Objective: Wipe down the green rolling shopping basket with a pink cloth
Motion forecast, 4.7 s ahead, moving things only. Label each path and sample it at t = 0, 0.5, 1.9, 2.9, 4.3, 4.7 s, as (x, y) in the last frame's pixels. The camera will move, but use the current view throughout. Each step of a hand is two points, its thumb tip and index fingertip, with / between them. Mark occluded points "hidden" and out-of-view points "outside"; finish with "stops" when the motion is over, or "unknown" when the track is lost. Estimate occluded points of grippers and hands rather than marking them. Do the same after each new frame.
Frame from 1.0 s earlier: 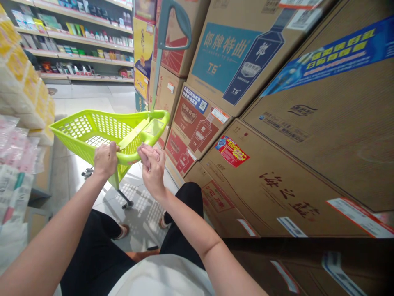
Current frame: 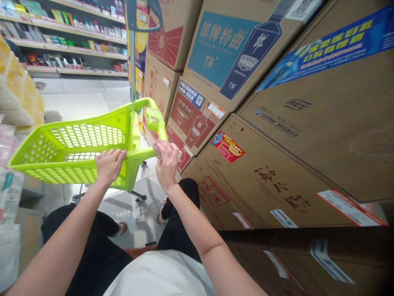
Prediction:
green rolling shopping basket: (87, 148) (87, 156) (83, 158) (81, 160) (81, 159) (78, 160)
pink cloth: (164, 149) (159, 152) (161, 119) (160, 126) hidden hidden
left hand: (125, 153)/(122, 161) (135, 155)/(132, 162) (136, 161)/(133, 166) (134, 162)/(132, 167) (134, 168)/(132, 173) (129, 168)/(127, 173)
right hand: (164, 156)/(156, 144) (158, 158)/(150, 149) (160, 135)/(165, 137) (161, 142)/(161, 142) unknown

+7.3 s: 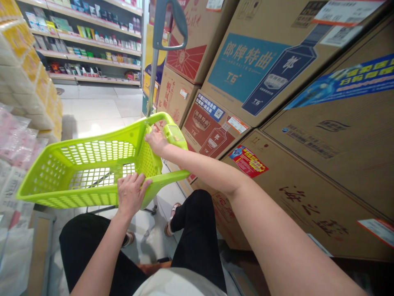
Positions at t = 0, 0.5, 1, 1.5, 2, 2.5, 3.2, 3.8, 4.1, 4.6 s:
green rolling shopping basket: (98, 167) (99, 167) (99, 166) (99, 169) (97, 172) (99, 171) (106, 171) (111, 170) (114, 168) (116, 167)
pink cloth: (155, 127) (156, 139) (156, 153) (157, 168) (164, 163) (176, 160) (194, 157) (184, 164) (178, 169) (184, 172)
left hand: (146, 179)/(144, 184) (155, 184)/(146, 185) (151, 179)/(145, 182) (150, 180)/(145, 182) (149, 182)/(144, 183) (150, 179)/(144, 180) (154, 179)/(149, 178) (156, 178)/(153, 174) stops
right hand: (152, 141)/(149, 141) (149, 130)/(149, 130) (152, 144)/(149, 144) (166, 167)/(156, 169) (173, 165)/(164, 169) (171, 167)/(169, 168) (188, 165)/(184, 158) (178, 171)/(174, 162) (174, 176)/(170, 167) (182, 179)/(177, 170)

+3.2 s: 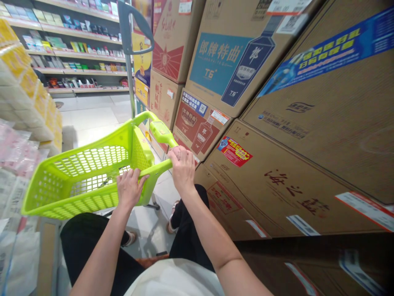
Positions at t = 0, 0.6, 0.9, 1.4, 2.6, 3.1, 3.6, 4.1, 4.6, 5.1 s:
green rolling shopping basket: (97, 171) (101, 170) (105, 168) (106, 167) (109, 165) stops
pink cloth: (178, 151) (168, 159) (163, 164) (170, 167) (178, 168) (164, 169) (156, 173) (160, 171) stops
left hand: (143, 175)/(140, 175) (146, 175)/(143, 171) (146, 176)/(145, 171) (148, 174)/(145, 170) (148, 172)/(143, 168) (148, 171)/(143, 166) (138, 169)/(135, 171) (137, 167)/(134, 173) (138, 167)/(135, 174) (139, 168)/(135, 176)
right hand: (172, 159)/(169, 153) (163, 165)/(159, 158) (160, 170)/(155, 162) (169, 173)/(163, 165) (175, 174)/(173, 167) (163, 177)/(160, 169) (156, 176)/(151, 170) (158, 176)/(153, 168) stops

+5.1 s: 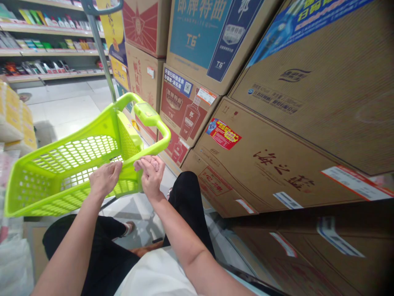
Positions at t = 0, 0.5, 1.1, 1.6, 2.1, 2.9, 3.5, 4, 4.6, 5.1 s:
green rolling shopping basket: (83, 164) (83, 164) (83, 163) (84, 162) (84, 161) (84, 162) (85, 160) (79, 156) (79, 154) (81, 154)
pink cloth: (145, 164) (154, 160) (145, 173) (146, 169) (141, 164) (144, 163) (143, 165) (139, 156) (138, 164) (133, 164)
left hand: (120, 164)/(119, 173) (121, 163)/(119, 172) (123, 164)/(120, 167) (127, 159)/(123, 163) (126, 158)/(121, 162) (128, 161)/(123, 163) (126, 156)/(121, 162) (120, 151)/(115, 159) stops
right hand: (145, 170)/(139, 164) (153, 166)/(157, 155) (149, 170)/(150, 164) (147, 164)/(152, 164) (141, 165)/(144, 163) (144, 166)/(145, 165) (143, 163)/(146, 162) (139, 153)/(141, 152) (136, 160)/(138, 159) (131, 162)/(132, 160)

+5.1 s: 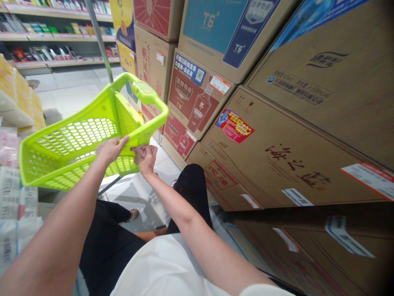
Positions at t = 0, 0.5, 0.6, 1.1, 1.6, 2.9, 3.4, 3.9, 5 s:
green rolling shopping basket: (90, 140) (90, 139) (90, 140) (91, 140) (91, 140) (92, 140) (93, 141) (94, 139) (97, 136)
pink cloth: (140, 153) (143, 153) (145, 144) (146, 148) (145, 147) (142, 160) (143, 153) (144, 146) (146, 128)
left hand: (128, 138)/(122, 146) (128, 138)/(122, 147) (128, 138)/(122, 147) (128, 138)/(122, 148) (127, 139)/(121, 149) (126, 139)/(121, 149) (127, 139)/(121, 150) (93, 155)/(92, 160) (92, 157)/(89, 164)
right hand: (138, 151)/(139, 149) (144, 151)/(145, 150) (145, 146)/(148, 144) (150, 148)/(151, 143) (150, 144)/(150, 140) (144, 156)/(149, 155) unknown

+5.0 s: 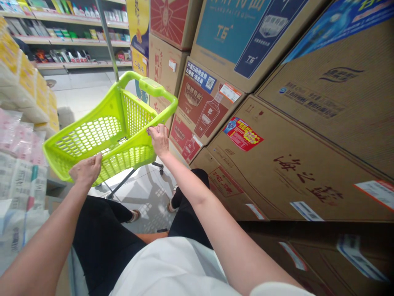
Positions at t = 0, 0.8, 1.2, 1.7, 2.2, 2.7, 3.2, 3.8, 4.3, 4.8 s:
pink cloth: (154, 131) (152, 126) (156, 121) (156, 117) (154, 119) (139, 132) (131, 140) (151, 134) (144, 140) (142, 143)
left hand: (101, 155)/(97, 162) (103, 155)/(99, 161) (110, 153)/(108, 162) (114, 150)/(112, 159) (112, 151)/(110, 161) (110, 152)/(108, 161) (110, 153)/(107, 161) (110, 154)/(108, 163) (89, 166)/(85, 176) (93, 166)/(89, 175)
right hand: (151, 135)/(146, 133) (152, 131)/(147, 126) (155, 124)/(153, 124) (155, 118)/(154, 121) (153, 119)/(153, 122) (139, 132)/(140, 135) (129, 143)/(128, 143) (154, 136)/(150, 130) (148, 144)/(144, 138) (145, 149)/(140, 143)

